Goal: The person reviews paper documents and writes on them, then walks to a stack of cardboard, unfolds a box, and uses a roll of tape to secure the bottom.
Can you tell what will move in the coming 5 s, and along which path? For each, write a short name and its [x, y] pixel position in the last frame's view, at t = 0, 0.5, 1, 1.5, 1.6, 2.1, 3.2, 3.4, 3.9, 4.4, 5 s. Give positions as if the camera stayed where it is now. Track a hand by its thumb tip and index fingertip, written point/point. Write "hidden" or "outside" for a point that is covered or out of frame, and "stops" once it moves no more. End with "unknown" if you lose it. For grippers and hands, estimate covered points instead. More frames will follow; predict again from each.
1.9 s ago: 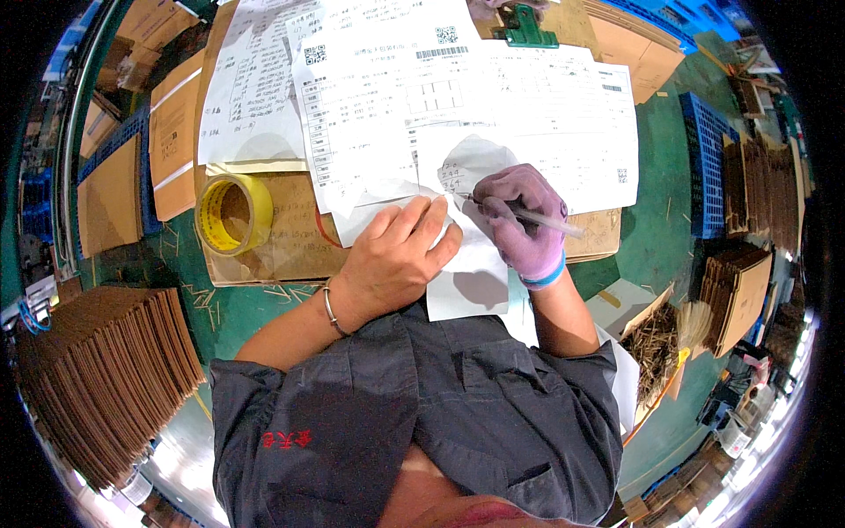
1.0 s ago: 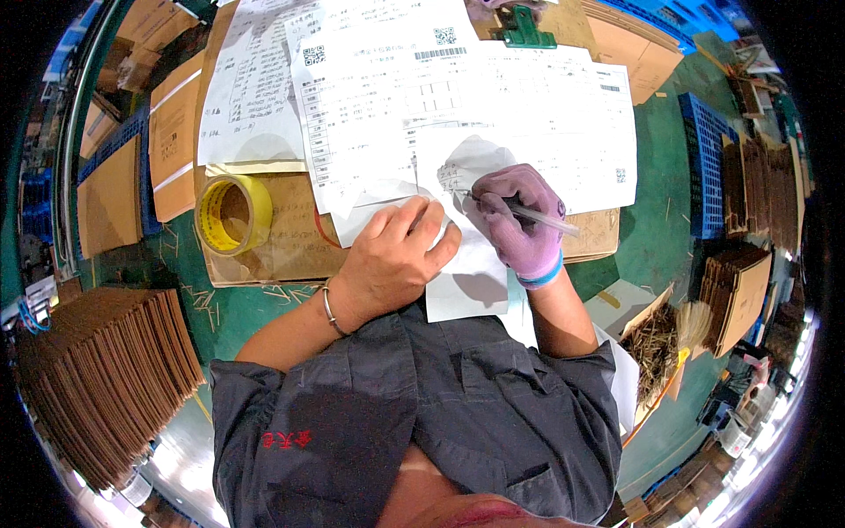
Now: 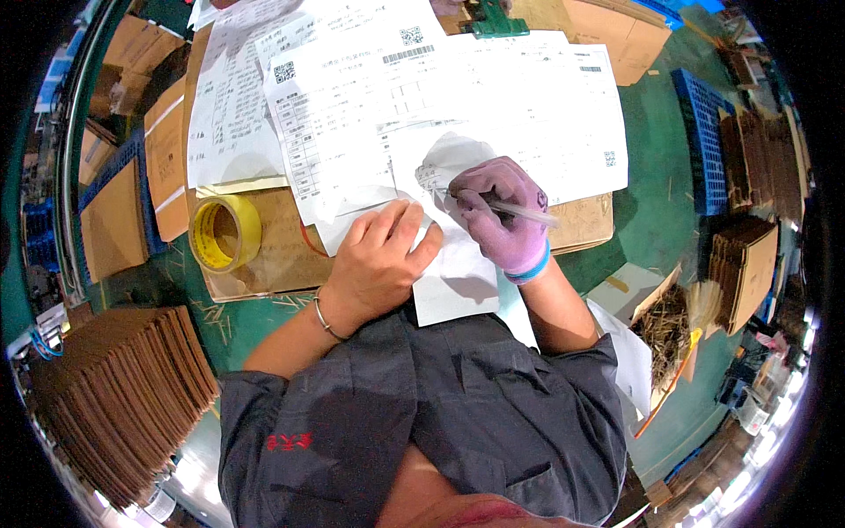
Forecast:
clear ballpoint pen: [503, 207] [502, 213] [539, 233] [491, 370] [481, 370] [488, 364] [479, 367] [485, 365] [481, 367] [480, 363] [527, 367]
left hand: [419, 251]/[433, 229] [414, 252]/[431, 232] [407, 237]/[419, 209] [423, 224]/[426, 204] [428, 220]/[428, 199] [437, 209]/[431, 188] [425, 189]/[427, 174] [408, 149]/[408, 139] [422, 171]/[421, 160] [425, 214]/[420, 204] [413, 236]/[432, 210]
right hand: [471, 209]/[464, 196] [464, 212]/[459, 197] [508, 226]/[510, 207] [501, 363]/[498, 358] [487, 366]/[484, 362] [494, 354]/[492, 348] [487, 359]/[485, 356] [490, 356]/[488, 353] [487, 357]/[484, 353] [486, 352]/[483, 349] [534, 359]/[532, 349]

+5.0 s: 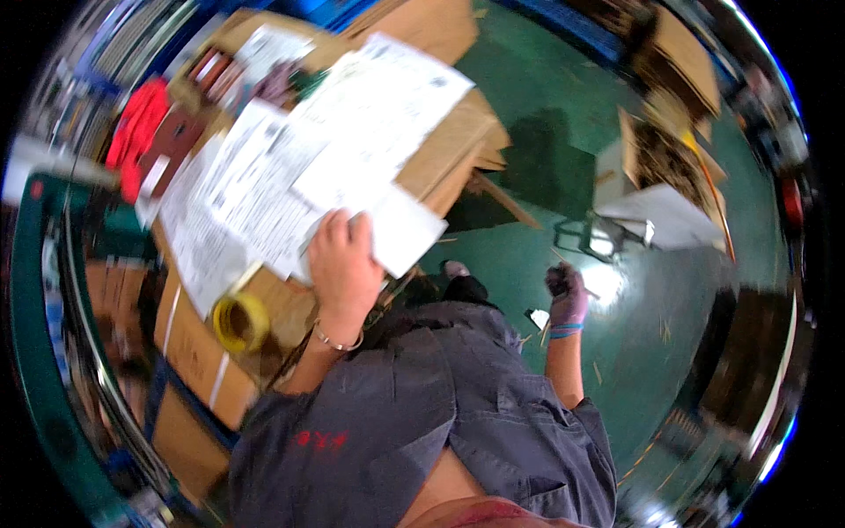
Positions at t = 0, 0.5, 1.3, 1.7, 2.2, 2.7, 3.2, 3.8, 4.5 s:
clear ballpoint pen: [572, 281] [536, 126] [391, 175] [391, 180] [390, 189] [395, 176] [393, 179] stops
right hand: [570, 270]/[561, 266] [526, 115]/[508, 117] [370, 195]/[358, 187] [371, 197]/[358, 190] [372, 205]/[360, 201] [378, 194]/[365, 190] [374, 198]/[365, 191] [370, 202]/[361, 193] [375, 205]/[362, 198]

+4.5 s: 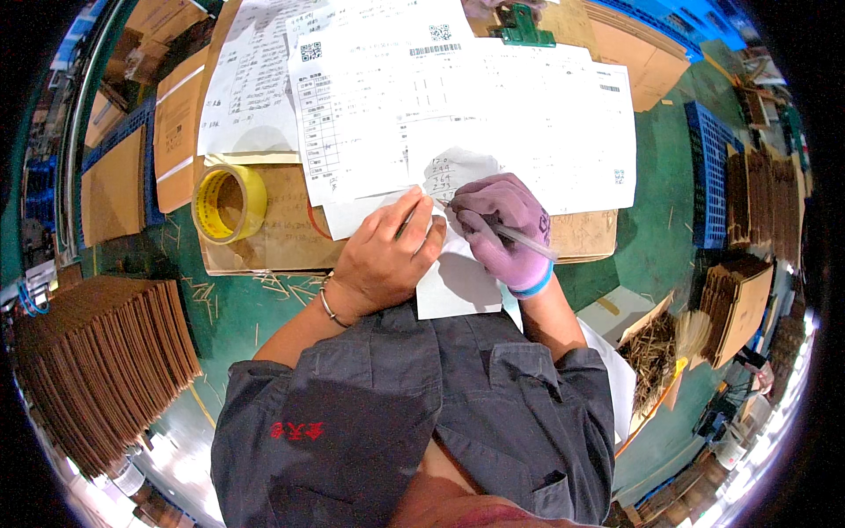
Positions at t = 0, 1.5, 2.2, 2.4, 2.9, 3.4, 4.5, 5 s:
clear ballpoint pen: [503, 230] [500, 225] [540, 211] stops
left hand: [429, 244]/[442, 223] [429, 245]/[440, 225] [427, 244]/[442, 225] [429, 245]/[444, 225] [431, 249]/[445, 228] [434, 258]/[448, 243] [432, 264]/[436, 256] [424, 261]/[431, 249]
right hand: [470, 226]/[467, 209] [471, 221]/[468, 206] [523, 207]/[515, 203] stops

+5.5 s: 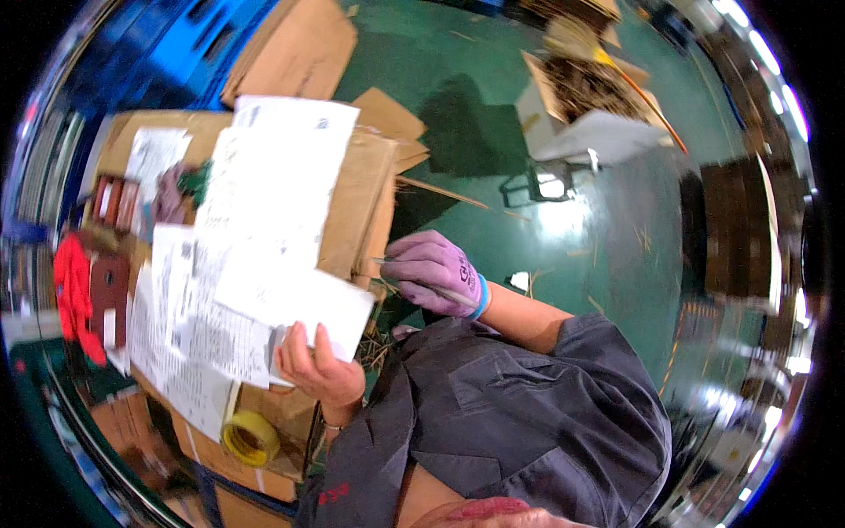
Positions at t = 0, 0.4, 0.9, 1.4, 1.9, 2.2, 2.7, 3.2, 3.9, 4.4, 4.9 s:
clear ballpoint pen: [417, 281] [530, 304] [580, 313] hidden hidden hidden hidden [765, 204] [760, 190] [762, 186] [763, 165]
left hand: [329, 343]/[314, 324] [331, 345]/[300, 324] [580, 270]/[591, 264] [631, 241]/[631, 239] [694, 231]/[694, 231] [708, 219]/[708, 218] [719, 173]/[719, 172] [724, 145]/[723, 145] [723, 122]/[722, 123] [751, 166]/[752, 170] [761, 196]/[758, 197]
right hand: [404, 289]/[392, 269] [532, 333]/[535, 324] [588, 303]/[580, 302] [617, 335]/[619, 336] [609, 338]/[608, 343] [693, 302]/[694, 303] [706, 263]/[704, 266] [767, 200]/[767, 203] [758, 188]/[760, 191] [761, 187]/[764, 194] [763, 169]/[765, 172]

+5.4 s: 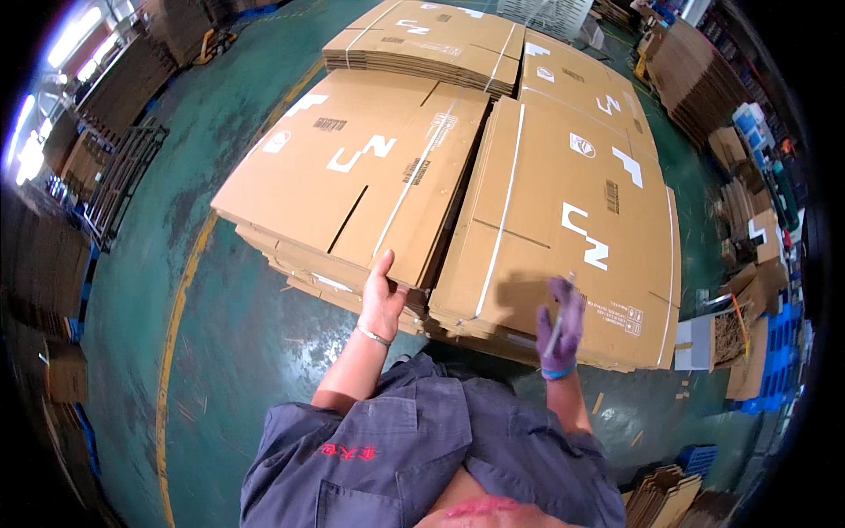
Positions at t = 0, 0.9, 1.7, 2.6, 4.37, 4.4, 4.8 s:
clear ballpoint pen: [558, 323] [386, 236] [595, 145] hidden hidden hidden [645, 408]
strapped bundle of flattened cardboard boxes: [357, 165] [312, 192] [389, 179] [580, 176] [619, 185] stops
left hand: [384, 249]/[392, 247] [271, 333]/[300, 329] [265, 338]/[281, 326] [542, 229]/[527, 221] [654, 417]/[656, 415] [656, 414]/[658, 413] [745, 360]/[751, 359]
right hand: [538, 310]/[554, 285] [408, 266]/[380, 262] [607, 205]/[589, 186] [618, 404]/[624, 398] [592, 467]/[590, 463] [597, 462]/[595, 458] [643, 406]/[642, 404]

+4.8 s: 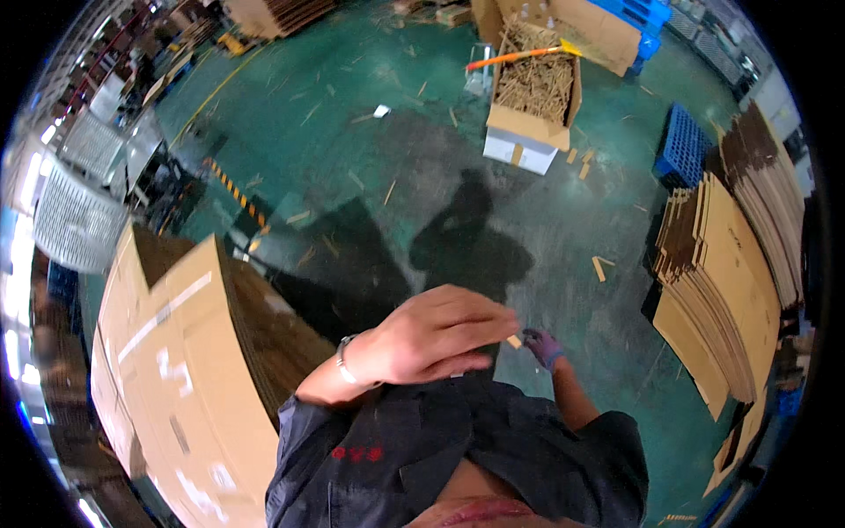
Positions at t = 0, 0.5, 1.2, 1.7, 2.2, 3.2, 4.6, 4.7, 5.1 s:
clear ballpoint pen: [533, 335] hidden hidden hidden [492, 25] outside stops
left hand: [486, 366]/[512, 326] [225, 24]/outside outside outside outside outside outside stops
right hand: [527, 343]/[526, 335] [533, 273]/[530, 273] [468, 84]/[470, 84] [476, 82]/[475, 87] [490, 21]/[492, 24] outside outside stops

